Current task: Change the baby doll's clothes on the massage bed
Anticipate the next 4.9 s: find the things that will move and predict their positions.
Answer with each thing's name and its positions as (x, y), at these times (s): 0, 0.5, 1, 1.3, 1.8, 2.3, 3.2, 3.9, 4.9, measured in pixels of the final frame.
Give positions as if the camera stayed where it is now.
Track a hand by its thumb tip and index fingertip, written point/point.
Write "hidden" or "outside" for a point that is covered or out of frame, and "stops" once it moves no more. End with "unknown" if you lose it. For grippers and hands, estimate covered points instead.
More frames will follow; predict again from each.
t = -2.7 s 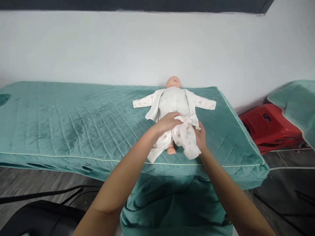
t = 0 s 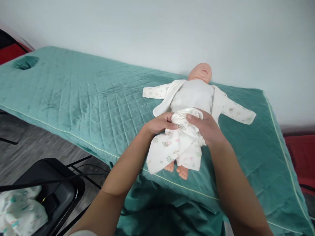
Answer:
white patterned baby pants: (179, 138) (182, 135) (181, 137) (184, 143) (190, 162) (180, 163) (179, 156) (177, 141) (180, 144)
left hand: (179, 128)/(182, 125) (177, 121)/(181, 119) (177, 120)/(178, 120) (180, 131)/(180, 130) (184, 174)/(184, 162) (164, 177)/(166, 172) (162, 150)/(163, 149) (166, 118)/(169, 116) (156, 103)/(157, 101)
right hand: (184, 116)/(182, 115) (183, 121)/(180, 116) (179, 127)/(175, 116) (182, 129)/(179, 122) (185, 137)/(178, 137) (187, 142)/(182, 143) (182, 143)/(184, 142) (184, 132)/(187, 134) (224, 111)/(226, 110)

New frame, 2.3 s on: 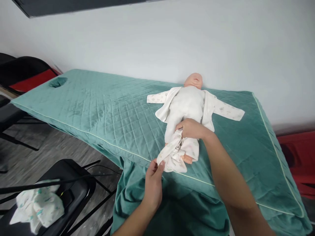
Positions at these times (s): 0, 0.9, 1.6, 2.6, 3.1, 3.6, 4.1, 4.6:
white patterned baby pants: (177, 151) (176, 145) (174, 133) (176, 135) stops
white long-sleeved baby shirt: (167, 100) (167, 100) (167, 100) (167, 100) (164, 102) (162, 103) (163, 94) (163, 94)
left hand: (164, 160)/(166, 160) (162, 140)/(163, 141) (166, 117)/(168, 115) (158, 106)/(158, 105) (164, 96)/(162, 101) (156, 100)/(155, 102) (173, 108)/(172, 109) (172, 124)/(172, 122)
right hand: (183, 135)/(179, 136) (179, 135)/(180, 135) (180, 126)/(183, 128) (212, 108)/(215, 108) (209, 110)/(215, 110) (225, 117)/(229, 113) (190, 119)/(192, 121) (182, 127)/(184, 124)

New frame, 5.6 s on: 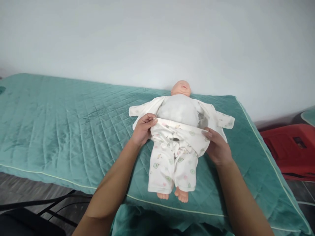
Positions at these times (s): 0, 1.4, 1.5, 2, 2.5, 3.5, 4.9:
white patterned baby pants: (175, 151) (175, 153) (173, 153) (173, 154) (179, 149) stops
left hand: (158, 120)/(156, 120) (160, 126)/(157, 124) (161, 127)/(159, 124) (159, 128)/(160, 127) (171, 120)/(173, 116) (170, 123)/(173, 116) (169, 123)/(173, 119)
right hand: (204, 132)/(207, 139) (195, 131)/(195, 130) (195, 131)/(194, 130) (194, 132)/(189, 129) (192, 127)/(189, 116) (194, 124)/(198, 120) (192, 124)/(193, 122)

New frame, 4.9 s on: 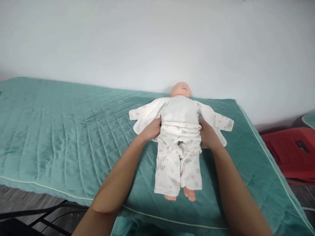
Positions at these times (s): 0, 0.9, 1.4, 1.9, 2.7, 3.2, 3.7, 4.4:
white patterned baby pants: (179, 153) (178, 153) (177, 152) (177, 155) (176, 156) (175, 155) (176, 147) (177, 147)
left hand: (170, 129)/(173, 125) (172, 124)/(176, 120) (167, 119)/(172, 117) (168, 123)/(172, 123) (169, 126)/(168, 123) (171, 125)/(166, 126) (170, 109)/(166, 111) (162, 113)/(160, 114)
right hand: (193, 129)/(194, 127) (188, 133)/(191, 121) (187, 132)/(189, 120) (191, 128)/(189, 123) (197, 125)/(198, 124) (188, 131)/(194, 132) (190, 113)/(194, 115) (204, 113)/(203, 115)

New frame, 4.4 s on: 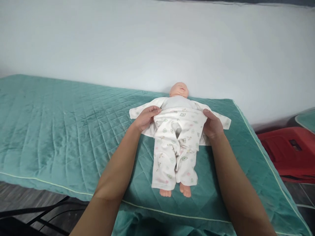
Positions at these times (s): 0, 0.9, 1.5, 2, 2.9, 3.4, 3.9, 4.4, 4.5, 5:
left hand: (162, 111)/(160, 112) (162, 118)/(160, 117) (160, 122)/(164, 120) (162, 116)/(166, 113) (166, 120)/(169, 114) (167, 118)/(169, 115) (169, 118)/(170, 116) (171, 115)/(171, 113) stops
right hand: (202, 111)/(202, 113) (195, 121)/(194, 119) (190, 123)/(188, 119) (190, 120)/(190, 116) (188, 120)/(189, 117) (188, 119)/(186, 116) stops

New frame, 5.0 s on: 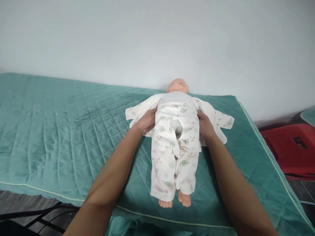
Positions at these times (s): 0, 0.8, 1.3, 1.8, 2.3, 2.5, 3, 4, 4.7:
white patterned baby pants: (176, 146) (175, 147) (174, 149) (174, 150) (174, 145) (174, 141) (174, 142) (175, 139) (175, 137)
left hand: (170, 116)/(171, 111) (158, 111)/(159, 109) (165, 112)/(166, 109) (167, 115)/(169, 112) (168, 104)/(165, 106) (170, 96)/(168, 99) (169, 102)/(166, 104) (166, 99)/(169, 96) (159, 113)/(162, 106)
right hand: (189, 116)/(187, 115) (195, 111)/(195, 111) (190, 114)/(191, 111) (190, 115)/(190, 115) (187, 110)/(193, 116) (189, 101)/(195, 109) (187, 103)/(191, 109) (188, 100)/(183, 98) (198, 115)/(194, 110)

